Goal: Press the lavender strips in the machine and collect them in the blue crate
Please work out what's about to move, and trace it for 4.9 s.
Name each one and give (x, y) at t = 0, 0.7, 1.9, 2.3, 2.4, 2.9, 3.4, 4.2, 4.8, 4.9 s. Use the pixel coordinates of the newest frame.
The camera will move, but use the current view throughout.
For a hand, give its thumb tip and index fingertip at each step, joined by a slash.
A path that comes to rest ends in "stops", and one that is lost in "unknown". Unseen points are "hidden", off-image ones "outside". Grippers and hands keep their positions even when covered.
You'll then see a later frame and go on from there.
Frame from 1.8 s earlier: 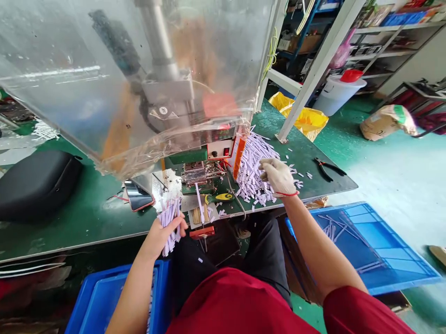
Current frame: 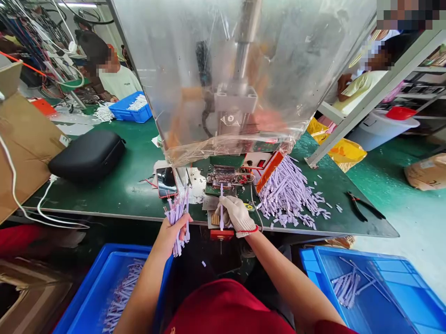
bundle of lavender strips: (178, 223) (183, 223) (213, 208) (205, 209) (194, 213) (178, 219) (179, 220) (203, 217) (213, 207) (215, 206)
left hand: (190, 213)/(190, 221) (196, 217)/(196, 224) (224, 207)/(220, 211) (217, 206)/(213, 213) (208, 208)/(205, 215) (191, 208)/(192, 207) (191, 209)/(192, 210) (214, 220)/(209, 224) unknown
right hand: (220, 195)/(220, 207) (219, 192)/(217, 204) (277, 189)/(284, 193) (288, 191)/(288, 189) (290, 195)/(288, 194) (221, 196)/(220, 210) (220, 194)/(219, 207) (229, 196)/(230, 203) (283, 193)/(286, 192) (286, 190)/(287, 192)

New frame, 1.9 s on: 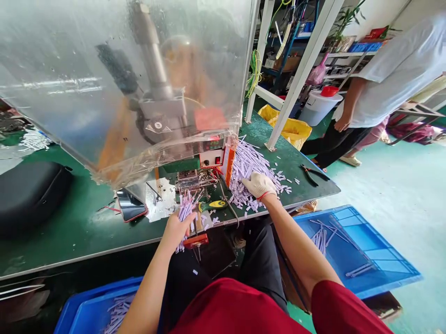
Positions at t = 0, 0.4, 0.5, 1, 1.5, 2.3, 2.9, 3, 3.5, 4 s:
bundle of lavender strips: (185, 216) (175, 220) (162, 229) (145, 241) (147, 242) (173, 229) (184, 215) (186, 213) (158, 231) (150, 245)
lavender strip: hidden hidden hidden hidden hidden hidden hidden hidden (225, 206) (193, 209)
left hand: (195, 212)/(194, 216) (185, 213)/(185, 221) (175, 218)/(176, 226) (156, 225)/(161, 222) (158, 226)/(162, 225) (184, 229)/(181, 234) unknown
right hand: (244, 179)/(251, 181) (252, 178)/(252, 176) (251, 183)/(251, 181) (187, 202)/(191, 216) (187, 200)/(190, 213) (194, 200)/(197, 207) (249, 181)/(253, 179) (252, 178)/(253, 179) (224, 200)/(226, 204) (190, 201)/(194, 209)

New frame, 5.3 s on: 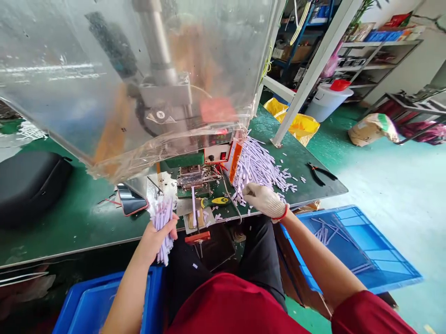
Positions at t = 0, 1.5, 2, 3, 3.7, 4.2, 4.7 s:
bundle of lavender strips: (162, 227) (151, 245) (155, 241) (179, 220) (159, 224) (150, 241) (154, 239)
lavender strip: hidden hidden hidden hidden (234, 203) (196, 206) (196, 208)
left hand: (177, 219)/(177, 219) (163, 230)/(167, 237) (170, 230)/(171, 238) (191, 211)/(190, 218) (173, 216)/(174, 223) (163, 228)/(166, 236) (170, 230)/(170, 238)
right hand: (246, 192)/(248, 192) (190, 196)/(191, 207) (190, 193)/(194, 204) (249, 167)/(253, 168) (232, 185)/(234, 193) (192, 192)/(197, 200) (192, 189)/(199, 198)

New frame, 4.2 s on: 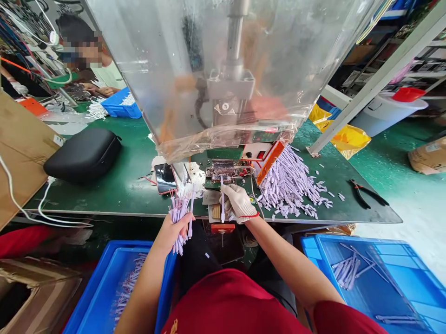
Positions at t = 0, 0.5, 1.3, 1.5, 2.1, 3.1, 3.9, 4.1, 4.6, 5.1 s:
bundle of lavender strips: (180, 220) (184, 219) (189, 213) (208, 205) (187, 209) (180, 219) (197, 217) (185, 212) (210, 200) (185, 208)
lavender strip: hidden hidden hidden hidden (290, 192) (223, 198) (223, 196) (223, 196) hidden hidden
left hand: (192, 212)/(193, 220) (199, 215)/(197, 222) (201, 205)/(191, 220) (218, 200)/(216, 205) (199, 204)/(197, 215) (194, 213)/(193, 221) (206, 222)/(196, 234) (199, 207)/(192, 217) (220, 197)/(217, 205) (199, 205)/(196, 217)
right hand: (221, 185)/(224, 193) (223, 181)/(227, 192) (280, 190)/(278, 187) (284, 177)/(288, 178) (289, 181)/(283, 185) (220, 187)/(223, 195) (276, 180)/(268, 191) (282, 198)/(282, 197) (293, 184)/(295, 186) (240, 193)/(240, 207)

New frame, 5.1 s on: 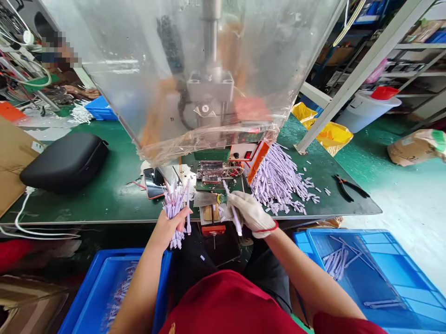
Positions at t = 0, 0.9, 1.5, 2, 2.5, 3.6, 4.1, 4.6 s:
bundle of lavender strips: (175, 212) (174, 219) (179, 223) (206, 199) (178, 214) (179, 220) (174, 218) (204, 199)
lavender strip: (232, 208) (212, 200) (212, 199) hidden hidden hidden hidden hidden
lavender strip: hidden hidden hidden hidden (251, 205) (211, 201) (213, 200) hidden
left hand: (189, 208)/(187, 221) (187, 215)/(187, 224) (192, 221)/(185, 231) (214, 202)/(209, 211) (190, 209)/(187, 222) (193, 218)/(191, 224) (189, 216)/(181, 227) (213, 201)/(209, 209)
right hand: (228, 194)/(230, 207) (209, 187)/(216, 197) (263, 181)/(258, 188) (276, 185)/(276, 178) (247, 193)/(247, 201) (210, 190)/(214, 192) (261, 182)/(261, 189) (284, 184)/(283, 186)

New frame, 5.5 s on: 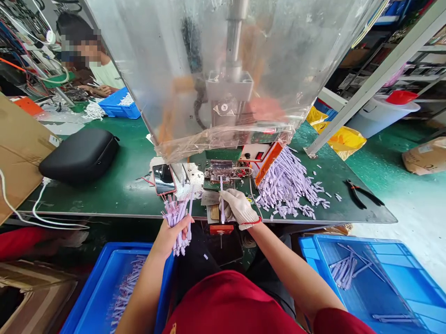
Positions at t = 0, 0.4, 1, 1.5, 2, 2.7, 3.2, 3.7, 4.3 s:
bundle of lavender strips: (178, 223) (179, 223) (195, 218) (186, 214) (212, 201) (176, 221) (180, 222) (195, 219) (206, 207)
left hand: (191, 215)/(192, 221) (193, 216)/(193, 224) (206, 222)/(203, 226) (199, 211)/(199, 212) (221, 205)/(216, 208) (190, 213)/(189, 224) (194, 218)/(192, 220) (208, 223)/(201, 234) (217, 205)/(213, 209)
right hand: (219, 190)/(223, 199) (219, 190)/(220, 198) (214, 195)/(216, 202) (277, 200)/(275, 198) (283, 174)/(284, 180) (220, 187)/(224, 196) (218, 183)/(224, 192) (221, 194)/(224, 203) (275, 170)/(277, 172)

